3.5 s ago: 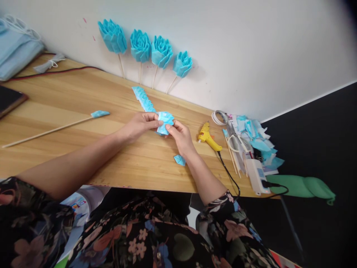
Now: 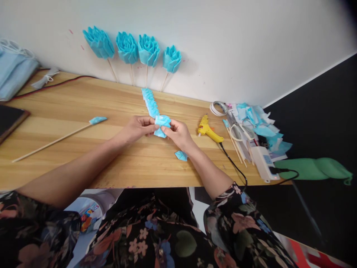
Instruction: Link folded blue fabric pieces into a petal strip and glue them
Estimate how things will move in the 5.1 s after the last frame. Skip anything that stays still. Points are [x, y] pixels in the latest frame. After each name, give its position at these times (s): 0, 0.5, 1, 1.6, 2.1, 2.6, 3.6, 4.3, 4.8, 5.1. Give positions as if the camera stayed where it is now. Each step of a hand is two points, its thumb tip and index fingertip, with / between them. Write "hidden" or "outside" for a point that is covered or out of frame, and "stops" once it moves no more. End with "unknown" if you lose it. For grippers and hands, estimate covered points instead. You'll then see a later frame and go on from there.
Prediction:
blue fabric petal strip: [155, 110] [153, 111] [152, 110] [152, 109] [153, 110] [150, 102] stops
left hand: [163, 128]/[156, 131] [158, 118]/[151, 128] [158, 126]/[152, 130] [158, 121]/[150, 128] [162, 121]/[153, 130] [145, 105]/[141, 111] [149, 107]/[145, 113] [152, 111]/[149, 117] [152, 112]/[149, 117] [148, 109]/[145, 115]
right hand: [158, 127]/[161, 128] [162, 123]/[164, 129] [161, 126]/[165, 132] [165, 121]/[164, 130] [164, 123]/[170, 131] [182, 108]/[172, 115] [161, 133]/[164, 129] [159, 136]/[160, 134] [167, 143]/[166, 136] [160, 130]/[164, 135]

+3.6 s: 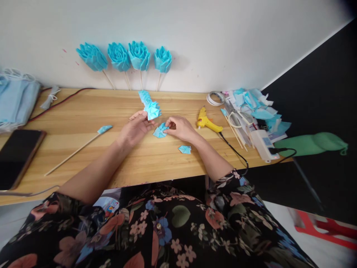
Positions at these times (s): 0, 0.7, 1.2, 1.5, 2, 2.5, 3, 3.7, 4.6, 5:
folded blue fabric petal: [185, 150] [185, 150] [185, 150] [185, 150] [185, 150] [185, 150] [185, 150] [185, 150] [193, 152] [189, 148]
folded blue fabric petal: hidden hidden hidden [158, 130] [162, 129] [165, 128] [170, 124] [169, 127] stops
left hand: [149, 111]/[146, 116] [153, 114]/[150, 120] [152, 115]/[150, 120] [148, 112]/[147, 119] [152, 115]/[150, 122] [155, 120]/[153, 126] [147, 112]/[144, 119] [147, 113]/[145, 119] [147, 114]/[145, 119] [150, 115]/[148, 121]
right hand: [164, 131]/[166, 127] [162, 135]/[163, 133] [170, 140]/[169, 134] [163, 130]/[166, 134] [164, 127]/[158, 124] [169, 124]/[162, 122] [173, 120]/[168, 120] [179, 125]/[174, 124] [181, 152]/[189, 154] [181, 151]/[176, 146]

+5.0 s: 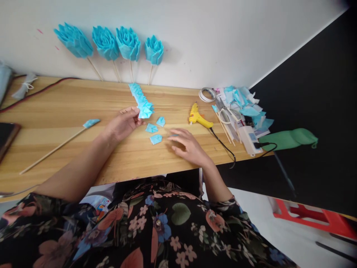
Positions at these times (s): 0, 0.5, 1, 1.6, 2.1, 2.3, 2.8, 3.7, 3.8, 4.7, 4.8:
yellow hot glue gun: [198, 117] [197, 116] [200, 112] [175, 130] [169, 131] [169, 131] [168, 131] [173, 130] [174, 130] [199, 125] [199, 127]
left hand: [141, 108]/[139, 114] [144, 112]/[141, 117] [145, 112]/[143, 115] [146, 113]/[144, 117] [147, 114]/[144, 117] [147, 114]/[144, 117] [147, 114]/[144, 118] [145, 113]/[142, 117] [145, 112]/[142, 117] [143, 110]/[140, 115] [143, 111]/[140, 115]
right hand: [173, 146]/[168, 141] [199, 124]/[200, 113] [201, 116]/[199, 115] [173, 138]/[168, 141] [166, 139]/[165, 141] [166, 139]/[165, 141] [166, 138]/[164, 141] [170, 137]/[169, 139] [170, 137]/[169, 138] [199, 131]/[197, 126] [182, 137]/[182, 135]

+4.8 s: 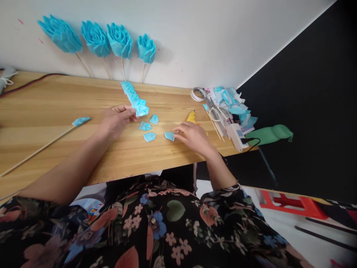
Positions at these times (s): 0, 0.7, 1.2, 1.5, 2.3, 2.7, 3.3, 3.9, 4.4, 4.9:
folded blue fabric petal: [170, 136] [153, 116] [143, 115] [142, 114] [143, 111] hidden hidden hidden hidden hidden
left hand: [136, 109]/[133, 113] [134, 106]/[132, 110] [133, 105]/[133, 108] [135, 107]/[134, 109] [136, 105]/[138, 112] [139, 110]/[139, 115] [140, 109]/[140, 117] [138, 111]/[133, 117] [135, 106]/[134, 115] [141, 110]/[138, 117]
right hand: [176, 134]/[175, 133] [154, 115]/[151, 106] [143, 116]/[144, 106] [142, 115]/[143, 106] [142, 114]/[145, 111] [142, 115]/[144, 113] [143, 112]/[150, 119] [138, 111]/[143, 113] [138, 111]/[145, 114] [141, 111]/[146, 118]

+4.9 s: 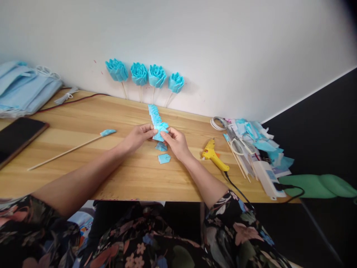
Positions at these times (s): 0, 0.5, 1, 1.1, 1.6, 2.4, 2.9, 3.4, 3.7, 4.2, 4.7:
blue fabric petal strip: [157, 122] [154, 129] [146, 139] [141, 128] [140, 121] [139, 117] [141, 118] [144, 121] stops
folded blue fabric petal: [161, 147] [161, 147] [161, 147] [161, 147] [161, 147] [161, 147] [165, 150] [162, 139] [162, 139] [161, 135] hidden
left hand: [161, 131]/[157, 136] [154, 119]/[160, 134] [141, 116]/[143, 116] [136, 111]/[134, 107] [141, 120]/[143, 127] [153, 120]/[149, 125] [155, 123]/[149, 128] [163, 133]/[157, 137] [162, 136]/[157, 139] [160, 130]/[156, 136] [160, 133]/[156, 136]
right hand: [161, 132]/[164, 138] [161, 140]/[163, 146] [154, 160]/[159, 161] [153, 148]/[158, 152] [157, 131]/[159, 136] [175, 122]/[171, 125] [160, 141]/[167, 148] [162, 132]/[164, 137] [161, 134]/[165, 140] [163, 129]/[168, 139] [164, 128]/[168, 139]

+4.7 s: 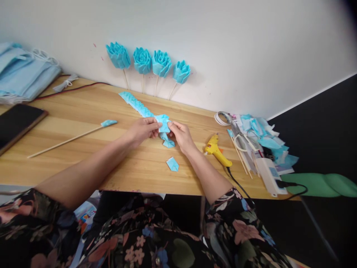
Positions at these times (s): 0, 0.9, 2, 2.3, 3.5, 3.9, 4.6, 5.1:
yellow hot glue gun: [216, 150] [216, 150] [216, 150] [216, 150] [198, 122] [188, 126] [185, 127] [183, 129]
left hand: [163, 125]/[158, 128] [165, 126]/[160, 129] [156, 117]/[151, 121] [156, 117]/[152, 121] [158, 114]/[153, 121] [157, 116]/[155, 122] [157, 115]/[155, 122] [154, 113]/[153, 119]
right hand: [168, 120]/[170, 132] [165, 123]/[167, 131] [170, 120]/[169, 121] [177, 115]/[171, 117] [197, 125]/[186, 127] [184, 129]/[179, 137] [181, 130]/[178, 139] [179, 133]/[177, 143]

